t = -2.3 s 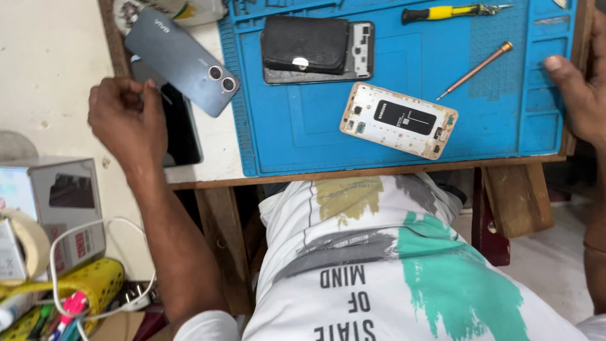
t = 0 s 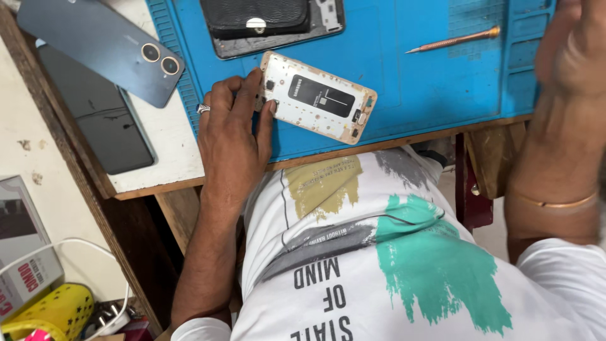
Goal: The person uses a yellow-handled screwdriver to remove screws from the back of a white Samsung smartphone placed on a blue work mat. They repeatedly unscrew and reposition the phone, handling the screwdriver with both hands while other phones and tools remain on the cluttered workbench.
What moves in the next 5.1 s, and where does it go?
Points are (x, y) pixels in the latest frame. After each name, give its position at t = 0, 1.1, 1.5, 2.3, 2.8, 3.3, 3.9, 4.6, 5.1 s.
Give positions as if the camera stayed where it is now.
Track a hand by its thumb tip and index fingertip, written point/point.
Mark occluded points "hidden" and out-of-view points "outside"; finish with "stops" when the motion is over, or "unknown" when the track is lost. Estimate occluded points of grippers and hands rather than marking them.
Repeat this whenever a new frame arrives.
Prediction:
white Samsung smartphone: (315, 98) (343, 101) (337, 96) (339, 91) (333, 92) (335, 90) (349, 85) stops
yellow and black screwdriver: hidden (423, 42) (428, 41) (414, 58) (407, 69) (408, 71) (350, 70) (349, 74) (337, 87)
left hand: (272, 106)/(261, 75) (366, 166)/(355, 71) (344, 170)/(386, 96) (335, 169)/(301, 78) (339, 172)/(302, 82) (335, 171)/(302, 80) (335, 165)/(302, 74) stops
right hand: (553, 2)/(555, 6) (437, 38)/(447, 19) (441, 39)/(457, 6) (401, 72)/(451, 22) (394, 82)/(439, 40) (395, 83)/(439, 44) (344, 89)/(358, 41) (338, 93)/(356, 51) (318, 109)/(330, 70)

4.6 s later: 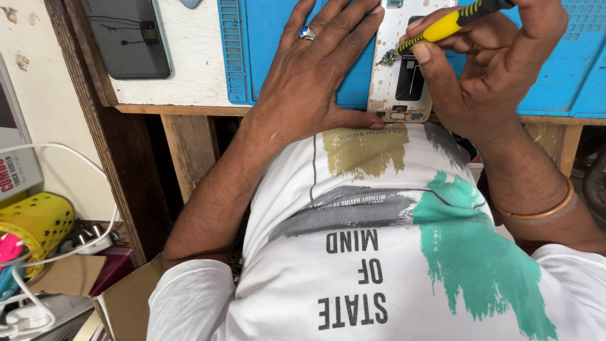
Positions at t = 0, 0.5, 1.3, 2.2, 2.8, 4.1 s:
white Samsung smartphone: (407, 51) (406, 53) (404, 54) (405, 58) (410, 58) (417, 43)
yellow and black screwdriver: (438, 29) (417, 43) (411, 32) (422, 34) (369, 88) (422, 39)
right hand: (420, 48)/outside (390, 62)/(458, 6) (389, 61)/outside (391, 64)/(443, 4) (375, 79)/(395, 36) (395, 61)/(463, 14)

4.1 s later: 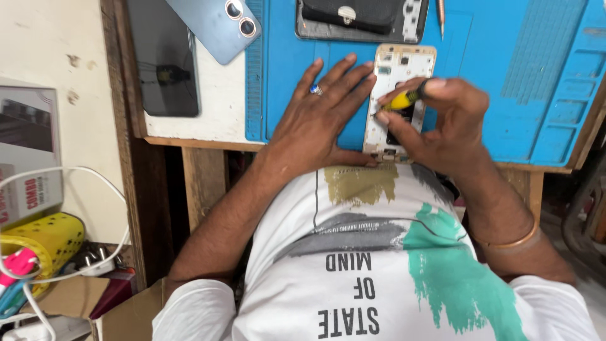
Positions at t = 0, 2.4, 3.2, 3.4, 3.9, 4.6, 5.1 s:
yellow and black screwdriver: (401, 100) (405, 95) (401, 100) (403, 96) (397, 104) (398, 111) (414, 104)
left hand: (372, 170)/(370, 76) (316, 319)/outside (368, 162)/(364, 109) (368, 163)/(365, 109) (378, 144)/(380, 105) (392, 130)/(387, 109) (372, 176)/(380, 106)
right hand: (382, 114)/(429, 85) (390, 113)/(434, 70) (383, 117)/(431, 76) (384, 113)/(436, 72) (389, 118)/(422, 85) (425, 110)/(425, 96) (416, 109)/(454, 88)

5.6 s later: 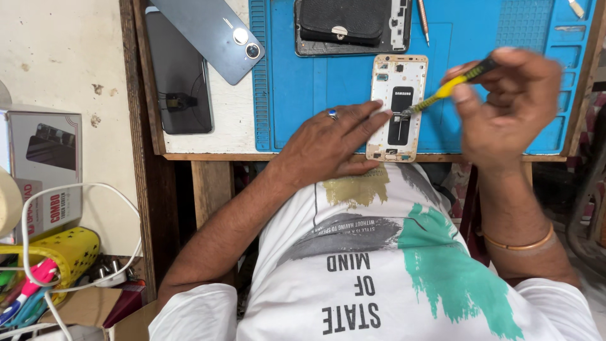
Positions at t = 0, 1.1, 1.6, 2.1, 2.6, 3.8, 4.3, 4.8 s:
white Samsung smartphone: (397, 108) (375, 110) (387, 124) (397, 105) (406, 112) stops
yellow and black screwdriver: (448, 88) hidden (460, 113) (498, 108) (476, 58) (495, 91) (510, 82) (512, 82)
left hand: (377, 167)/(382, 113) (319, 140)/(321, 111) (360, 179)/(365, 116) (353, 154)/(353, 90) (360, 162)/(360, 101) (401, 140)/(398, 105) stops
right hand: (465, 84)/(503, 59) (375, 162)/(376, 130) (418, 124)/(438, 85) (465, 111)/(487, 73) (492, 64)/(538, 17) (472, 92)/(528, 57) (491, 81)/(549, 54) (490, 79)/(551, 53)

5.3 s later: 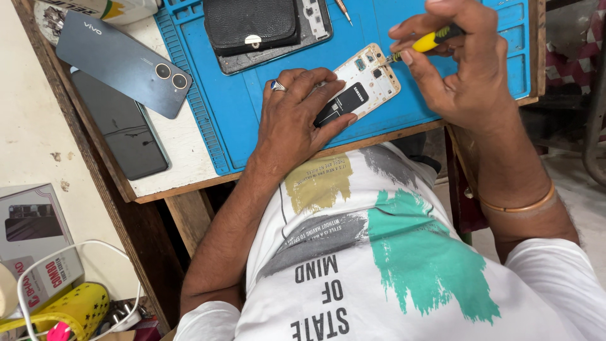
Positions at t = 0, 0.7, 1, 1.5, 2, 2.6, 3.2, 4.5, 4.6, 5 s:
yellow and black screwdriver: (425, 43) (400, 46) (398, 39) (395, 46) stops
left hand: (354, 124)/(340, 88) (391, 70)/(393, 46) (393, 66)/(390, 53) (396, 65)/(392, 44) (399, 65)/(399, 48) (398, 72)/(399, 51) (395, 72)/(398, 53) (386, 74)/(396, 44) (390, 72)/(400, 36) (393, 64)/(406, 28)
right hand: (405, 46)/(435, 10) (385, 59)/(392, 21) (385, 48)/(393, 14) (397, 47)/(416, 29) (411, 39)/(425, 27) (406, 46)/(422, 32) (399, 52)/(417, 39) (402, 44)/(419, 27) (404, 41)/(422, 24) (407, 44)/(415, 29)

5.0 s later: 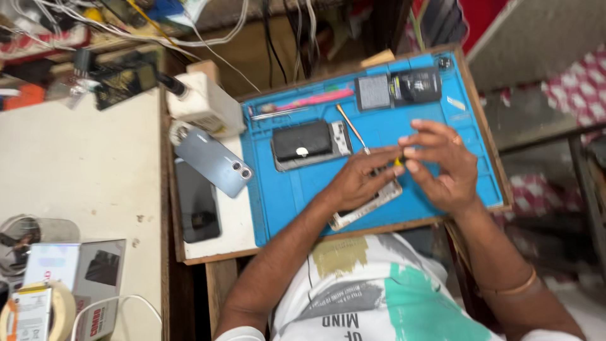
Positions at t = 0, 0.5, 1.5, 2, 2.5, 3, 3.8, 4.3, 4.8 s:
left hand: (399, 173)/(406, 153) (398, 175)/(397, 153) (403, 171)/(408, 149) (403, 177)/(407, 155) (400, 180)/(402, 157) (398, 176)/(400, 155) (397, 176)/(391, 161) (400, 172)/(396, 161) (401, 173)/(397, 162)
right hand: (406, 160)/(409, 152) (399, 165)/(403, 158) (404, 156)/(411, 151) (399, 165)/(406, 162) (392, 169)/(399, 165) (396, 162)/(403, 157) (392, 164)/(402, 160) (394, 164)/(404, 159) (396, 162)/(406, 158)

